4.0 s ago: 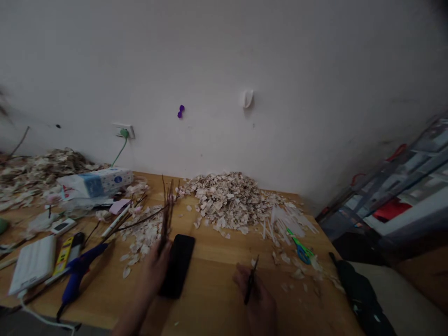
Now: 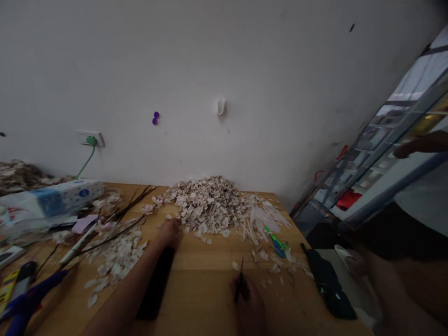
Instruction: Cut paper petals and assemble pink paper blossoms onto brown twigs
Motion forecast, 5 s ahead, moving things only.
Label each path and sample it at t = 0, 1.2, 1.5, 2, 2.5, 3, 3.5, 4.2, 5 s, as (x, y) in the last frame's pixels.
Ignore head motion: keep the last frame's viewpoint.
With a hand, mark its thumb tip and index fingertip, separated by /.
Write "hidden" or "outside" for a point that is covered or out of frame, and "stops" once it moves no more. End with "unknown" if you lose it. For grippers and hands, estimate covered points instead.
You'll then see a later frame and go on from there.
black-handled scissors: (240, 280) (213, 263) (216, 263) (212, 264) (212, 264) (214, 262) (220, 262) (226, 259) (215, 264)
left hand: (184, 222)/(182, 218) (207, 253)/(205, 253) (207, 255)/(206, 254) (206, 256)/(204, 253) (207, 259)/(209, 255) (206, 258)/(210, 257) (207, 254)/(210, 258) (207, 255)/(208, 260) (206, 255)/(206, 248)
right hand: (234, 280)/(232, 278) (211, 265)/(212, 259) (210, 263)/(212, 257) (207, 266)/(209, 263) (211, 266)/(210, 259) (214, 267)/(213, 260) (213, 262)/(213, 263) (218, 258)/(219, 258) (209, 264)/(209, 260)

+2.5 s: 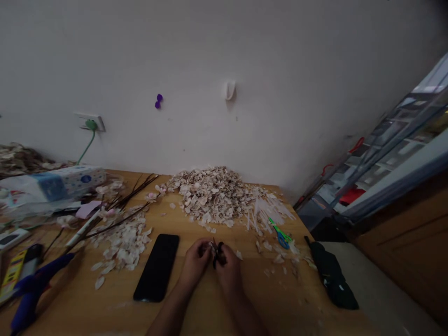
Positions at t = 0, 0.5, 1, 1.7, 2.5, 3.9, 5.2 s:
black-handled scissors: (216, 252) (218, 251) (224, 251) (230, 248) (218, 253) (223, 249) (217, 254)
pale pink paper petal piece: (211, 246) (212, 248) (214, 248) (216, 249) (209, 246) (206, 243) (196, 239)
left hand: (211, 247)/(213, 244) (211, 247)/(214, 246) (211, 243)/(214, 247) (211, 244)/(212, 249) (210, 244)/(209, 237) (209, 242)/(207, 239) (196, 237)/(193, 235)
right hand: (215, 254)/(214, 247) (218, 256)/(217, 248) (217, 251)/(217, 251) (222, 247)/(222, 247) (213, 252)/(212, 248) (216, 252)/(215, 254) (215, 260)/(212, 249)

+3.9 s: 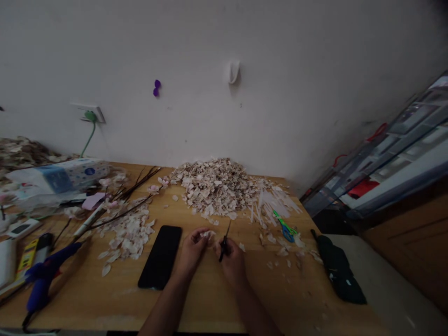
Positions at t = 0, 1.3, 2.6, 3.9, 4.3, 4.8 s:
black-handled scissors: (225, 242) (219, 246) (207, 248) stops
pale pink paper petal piece: (208, 235) (197, 231) stops
left hand: (210, 235)/(208, 231) (197, 229)/(195, 227) (197, 230)/(192, 230) (193, 226)/(196, 221) (196, 230)/(192, 224) (196, 229)/(194, 229)
right hand: (217, 244)/(217, 246) (217, 252)/(214, 241) (209, 256)/(211, 248) stops

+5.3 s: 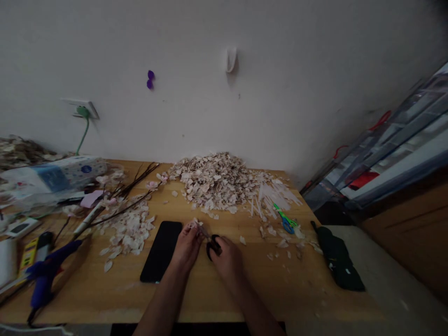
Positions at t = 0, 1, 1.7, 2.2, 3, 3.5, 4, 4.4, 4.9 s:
black-handled scissors: (209, 240) (210, 240) (224, 237) (258, 269) (226, 238) (212, 242) (214, 244) stops
right hand: (212, 248)/(210, 244) (214, 247)/(211, 245) (221, 240)/(219, 243) (246, 265)/(246, 263) (222, 242)/(220, 245) (216, 252)/(214, 242) (218, 253)/(215, 243) (218, 253)/(212, 246) (215, 255)/(210, 249)

